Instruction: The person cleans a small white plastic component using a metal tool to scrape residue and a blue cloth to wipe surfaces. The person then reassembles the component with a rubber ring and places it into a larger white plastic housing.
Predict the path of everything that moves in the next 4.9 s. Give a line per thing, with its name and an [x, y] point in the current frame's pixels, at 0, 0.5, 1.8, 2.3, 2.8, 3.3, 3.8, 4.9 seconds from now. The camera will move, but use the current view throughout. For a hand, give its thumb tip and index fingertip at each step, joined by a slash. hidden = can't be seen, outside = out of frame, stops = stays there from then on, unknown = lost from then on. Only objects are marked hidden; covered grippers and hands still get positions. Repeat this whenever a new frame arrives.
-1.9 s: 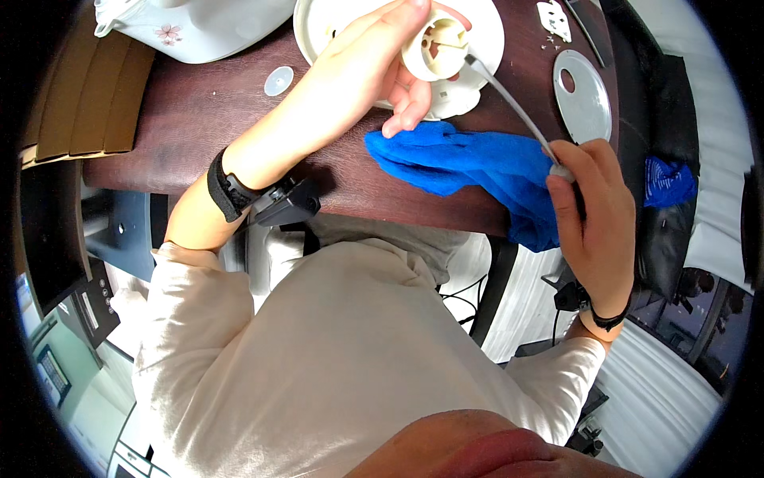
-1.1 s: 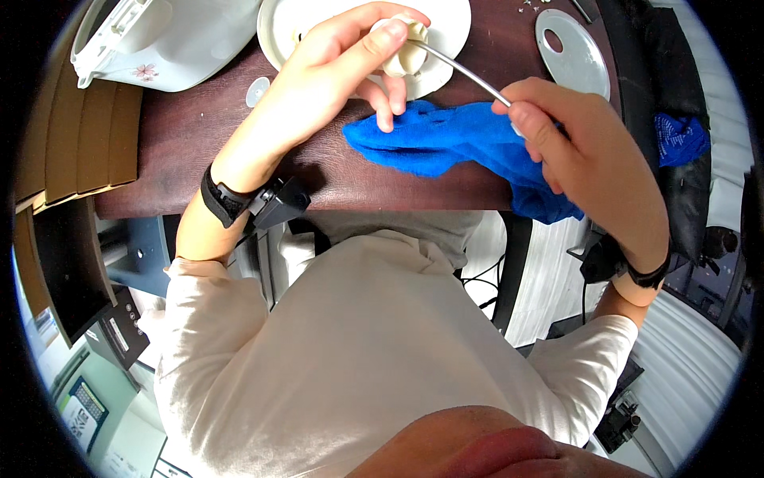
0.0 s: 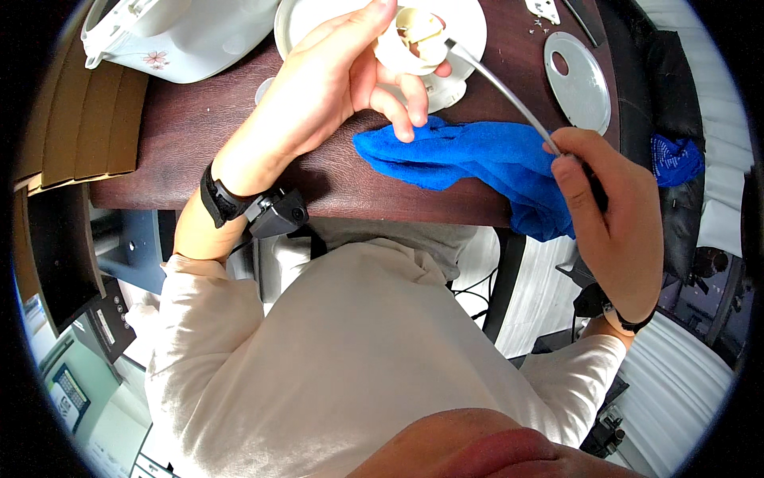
small white cylindrical plastic component: [412, 41] [409, 88] [393, 78] [396, 75] [398, 79] [377, 68] stops
flathead screwdriver: [541, 130] [503, 141] [510, 150] [506, 143] [498, 145] [494, 134] [521, 146] [496, 136]
left hand: outside/[443, 32] [428, 41]/[431, 93] [394, 12]/[411, 64] [398, 13]/[411, 60] [398, 11]/[413, 56] outside/[396, 51] [365, 1]/[390, 35] outside/[390, 27]
right hand: [561, 160]/[556, 145] [525, 168]/[532, 151] [532, 176]/[538, 169] [520, 162]/[534, 161] [518, 177]/[535, 166] [510, 159]/[527, 161] [534, 164]/[556, 172] [520, 170]/[527, 159]

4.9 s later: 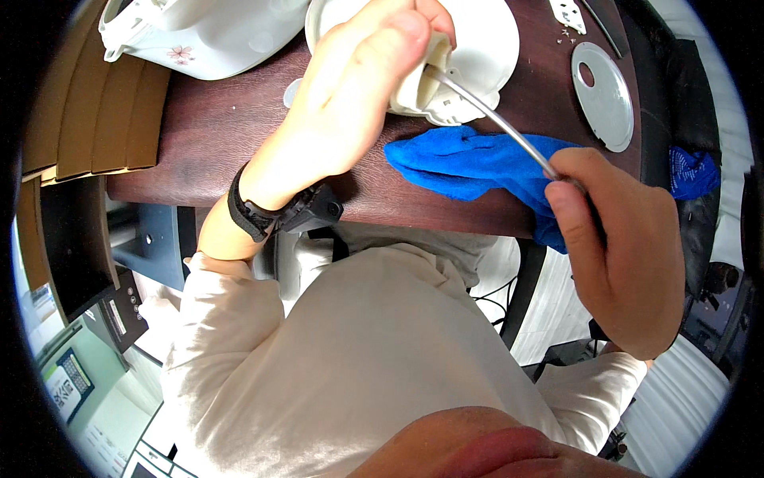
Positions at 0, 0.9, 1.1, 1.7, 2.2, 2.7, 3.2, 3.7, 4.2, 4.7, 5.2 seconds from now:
small white cylindrical plastic component: [423, 75] [388, 37] [409, 55] [389, 32] [411, 48] [412, 55] [410, 60] [384, 41] [382, 26] [382, 29] [437, 69]
flathead screwdriver: [534, 153] [544, 156] [523, 135] [576, 141] [535, 140] [557, 149] [532, 150] [611, 148] [577, 126] [579, 107] [573, 148]
left hand: [410, 5]/[432, 34] outside/[408, 12] outside/[419, 26] outside/[406, 9] outside/[423, 21] outside/[429, 26] outside/[416, 22] outside/[407, 4] outside outside [398, 1]/[435, 23]
right hand: [556, 189]/[562, 178] [558, 193]/[572, 174] [535, 175]/[552, 152] [584, 179]/[602, 159] [545, 191]/[564, 149] [567, 195]/[584, 156] [536, 190]/[551, 165] [611, 182]/[627, 170] [581, 142]/[594, 138] [601, 133]/[600, 130] [588, 175]/[596, 157]

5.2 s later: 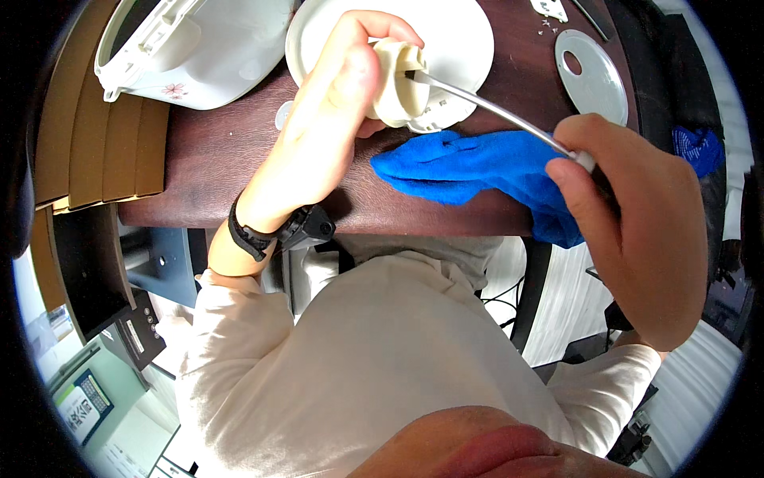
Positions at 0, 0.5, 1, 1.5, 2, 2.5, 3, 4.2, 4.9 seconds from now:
small white cylindrical plastic component: [398, 82] [406, 92] [388, 79] [347, 49] [354, 55] [374, 70] [341, 72] [357, 63] [382, 75]
flathead screwdriver: [544, 137] [536, 147] [514, 126] [556, 141] [536, 142] [507, 142] [580, 100] [552, 140] [501, 104]
left hand: [341, 29]/[396, 35] [391, 58]/[412, 56] [374, 32]/[399, 40] [294, 3]/[376, 27] [302, 2]/[384, 31] [340, 8]/[393, 35] [280, 11]/[371, 35] [297, 6]/[399, 38] [340, 20]/[413, 63]
right hand: [562, 163]/[571, 143] [534, 162]/[565, 158] [530, 141]/[560, 142] [567, 162]/[582, 151] [541, 157]/[563, 151] [512, 157]/[545, 157] [590, 130]/[610, 130] [547, 158]/[565, 129] [532, 138]/[560, 124]

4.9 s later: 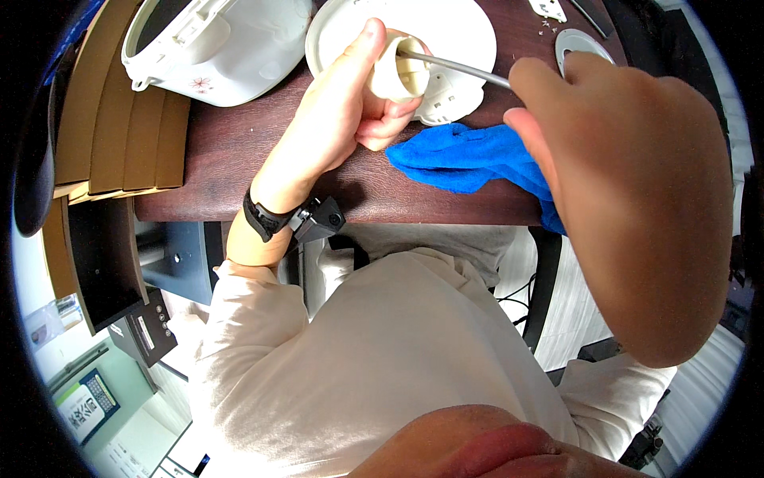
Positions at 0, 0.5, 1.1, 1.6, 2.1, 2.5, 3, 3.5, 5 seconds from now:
small white cylindrical plastic component: [399, 68] [382, 54] [390, 58] [388, 57] [406, 64] [434, 107] [446, 116] [418, 96] [404, 90]
flathead screwdriver: [499, 81] [591, 72] [547, 103] [543, 81] stops
blue cloth: [492, 157] [492, 157] [492, 157] [492, 157] [564, 178] [590, 194] [523, 204] [538, 174] [503, 162]
left hand: [362, 19]/[426, 59] [340, 8]/[417, 40] [343, 4]/[433, 47] [348, 6]/[431, 44] [375, 11]/[444, 53] [433, 60]/[464, 95] [457, 89]/[460, 110] [403, 44]/[439, 78] [372, 36]/[434, 68]
right hand: [532, 118]/[555, 103] [609, 115]/[625, 94] [548, 112]/[558, 99] [433, 207]/[430, 153] [465, 170]/[466, 143] [462, 124]/[465, 100] [453, 111]/[463, 68] [509, 72]/[526, 60] [485, 95]/[492, 68]

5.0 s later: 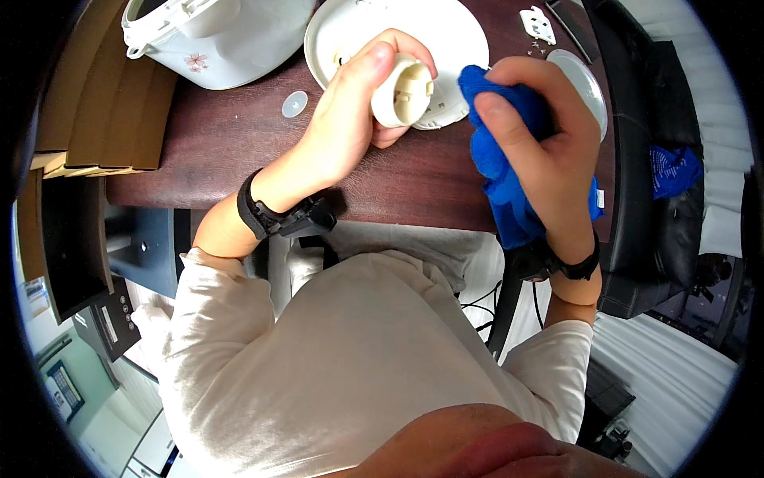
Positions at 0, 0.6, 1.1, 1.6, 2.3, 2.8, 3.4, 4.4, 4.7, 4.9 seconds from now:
small white cylindrical plastic component: [402, 92] [417, 100] [404, 88] [408, 92] [414, 103] [402, 84] [418, 104] [406, 82] [389, 74] [392, 71]
blue cloth: [501, 165] [480, 183] [491, 185] [496, 191] [499, 208] [495, 205] [490, 219] [489, 217] [481, 181] [491, 164]
left hand: [382, 37]/[431, 74] [408, 67]/[425, 75] [396, 38]/[432, 76] [404, 44]/[432, 75] [415, 53]/[438, 86] [396, 38]/[425, 77] [409, 61]/[434, 86] [391, 43]/[424, 65] [349, 33]/[403, 51] [346, 18]/[410, 47]
right hand: [480, 104]/[490, 81] [427, 84]/[447, 66] [433, 101]/[433, 78] [454, 123]/[432, 88] [443, 122]/[438, 94] [443, 137]/[432, 91] [442, 137]/[441, 103] [439, 151]/[415, 99] [476, 133]/[472, 79] [489, 138]/[476, 78]

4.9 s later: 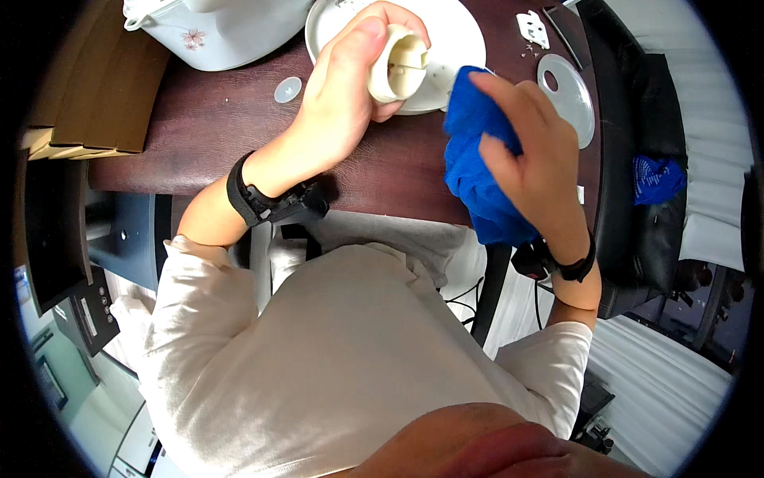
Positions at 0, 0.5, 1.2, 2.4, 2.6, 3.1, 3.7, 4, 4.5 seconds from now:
small white cylindrical plastic component: [398, 65] [407, 77] [392, 66] [449, 71] [429, 71] [416, 61] [423, 91] [422, 82] [424, 84]
blue cloth: [481, 165] [457, 193] [481, 166] [463, 153] [463, 164] [463, 156] [477, 162] [472, 161] [462, 150]
left hand: [361, 7]/[416, 43] [384, 30]/[413, 51] [367, 12]/[422, 58] [423, 51]/[459, 52] [407, 43]/[460, 46] [392, 36]/[442, 41] [410, 69]/[444, 58] [424, 71]/[448, 62] [438, 78]/[445, 97]
right hand: [485, 138]/[478, 78] [455, 133]/[434, 82] [498, 142]/[494, 86] [451, 153]/[448, 92] [461, 151]/[458, 98] [452, 158]/[451, 104] [489, 121]/[495, 81] [482, 139]/[490, 92] [457, 138]/[468, 85]

